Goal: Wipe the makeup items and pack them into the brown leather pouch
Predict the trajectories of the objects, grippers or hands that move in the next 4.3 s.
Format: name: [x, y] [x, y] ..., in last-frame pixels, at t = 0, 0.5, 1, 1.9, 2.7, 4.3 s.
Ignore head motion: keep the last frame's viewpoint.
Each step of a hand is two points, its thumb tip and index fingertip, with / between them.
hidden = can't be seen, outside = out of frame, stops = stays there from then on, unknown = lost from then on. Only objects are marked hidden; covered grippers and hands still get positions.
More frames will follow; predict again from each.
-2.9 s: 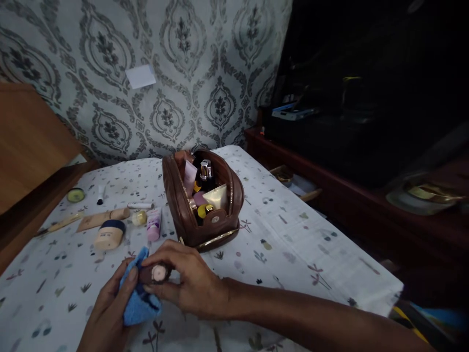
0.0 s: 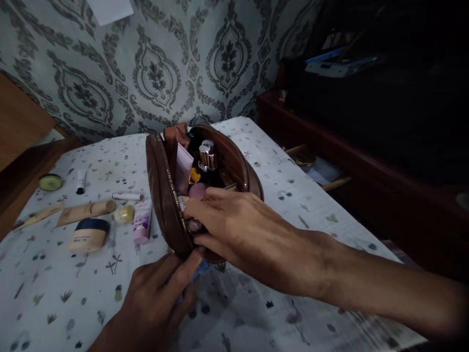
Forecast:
pink lip gloss with metallic cap: [195, 225] [199, 225] [196, 224] [211, 201] [193, 188] [203, 222]
right hand: [209, 234]/[195, 233] [207, 237]/[195, 238] [201, 231]/[189, 225] [205, 204]/[197, 195] [176, 206]/[167, 179] [204, 230]/[184, 220]

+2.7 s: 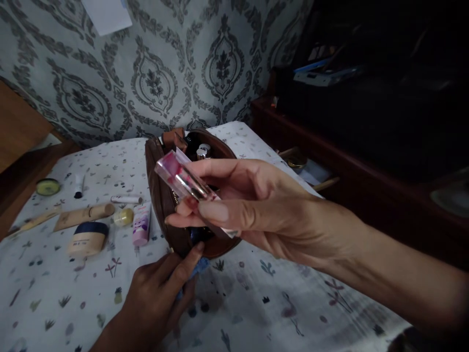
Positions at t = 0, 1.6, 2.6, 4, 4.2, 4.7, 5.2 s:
blue cleaning cloth: [198, 267] hidden [125, 218] [53, 208] [55, 216] [69, 247] [96, 309]
pink lip gloss with metallic cap: [192, 188] [201, 221] stops
round green jar: [48, 187] [48, 187] [48, 187] [63, 201] [65, 206] [82, 233] [113, 282]
left hand: [189, 272]/[201, 242] [186, 272]/[201, 249] [115, 217]/[122, 203] [43, 186]/[43, 183] [65, 195]/[61, 191] unknown
right hand: [179, 201]/[170, 179] [203, 228]/[183, 219] [164, 315]/[177, 325] [157, 305]/[156, 313] [154, 307]/[156, 315] [145, 325]/[152, 317] [142, 314]/[136, 278]

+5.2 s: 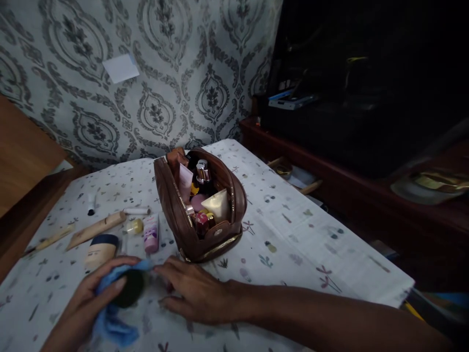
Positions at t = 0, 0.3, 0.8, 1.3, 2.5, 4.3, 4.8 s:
blue cleaning cloth: [116, 311] [129, 303] [146, 294] [132, 298] [134, 290] hidden hidden
round green jar: [128, 287] [148, 288] [163, 289] [159, 284] [144, 318] [201, 207] [203, 218]
left hand: [127, 275]/[139, 263] [132, 268]/[140, 260] [148, 306]/[153, 279] [143, 307]/[145, 291] [130, 291]/[142, 288] unknown
right hand: [158, 313]/[150, 282] [160, 306]/[149, 283] [149, 307]/[153, 288] [158, 301]/[147, 284] outside/[131, 308] [203, 206]/[205, 205] [208, 206]/[214, 208]

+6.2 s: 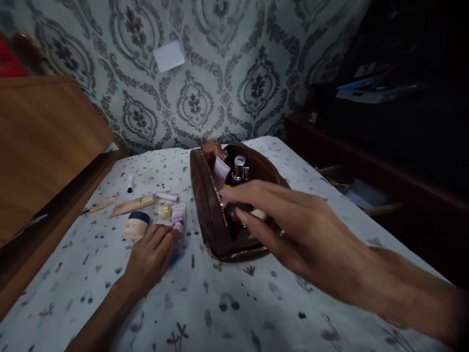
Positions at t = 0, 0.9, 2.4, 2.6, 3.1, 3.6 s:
blue cleaning cloth: [176, 254] [154, 215] [158, 261] [152, 256] [159, 260] [166, 264]
slim white tube: [167, 197] [168, 195] [164, 259] [159, 256] [152, 252] [173, 237]
left hand: [171, 239]/[181, 232] [169, 198]/[167, 191] [161, 234]/[165, 234] [156, 226]/[158, 229] unknown
right hand: [243, 212]/[217, 204] [170, 253]/[161, 243] [162, 274]/[164, 267] [161, 276]/[160, 267] [161, 274]/[156, 254] [160, 262]/[166, 256]

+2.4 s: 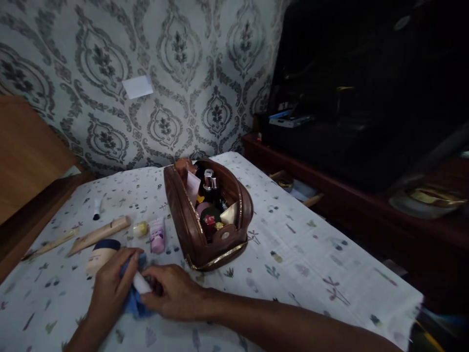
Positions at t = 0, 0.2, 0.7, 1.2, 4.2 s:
blue cleaning cloth: [136, 288] [129, 284] [137, 286] [146, 289] hidden
slim white tube: [142, 285] [137, 282] [127, 280] [151, 258] [219, 174]
left hand: [138, 255]/[143, 256] [132, 248]/[133, 252] unknown
right hand: [141, 302]/[143, 293] [140, 305]/[138, 295] [140, 302]/[133, 281] [138, 288]/[144, 281] [226, 184]/[224, 183]

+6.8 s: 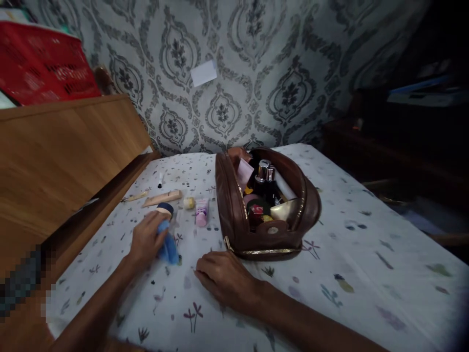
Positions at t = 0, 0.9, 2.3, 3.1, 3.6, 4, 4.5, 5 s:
blue cleaning cloth: [169, 244] [158, 230] [164, 267] [165, 274] [168, 276] [167, 268] [173, 269] [164, 281]
beige jar with navy lid: [164, 212] [171, 231] [174, 246] [179, 239] [180, 243] [186, 243] stops
left hand: [167, 224]/[172, 217] [166, 215]/[162, 222] [168, 223]/[174, 225] [164, 232]/[175, 225] [167, 223]/[180, 233] [174, 240]/[182, 226] [187, 250]/[186, 234] [184, 267]/[188, 234]
right hand: [197, 271]/[202, 277] [181, 249]/[183, 226] [165, 266]/[169, 234] [168, 260]/[173, 229] [165, 267]/[173, 228] [170, 262]/[179, 237] [182, 261]/[186, 243] [178, 264]/[185, 241]

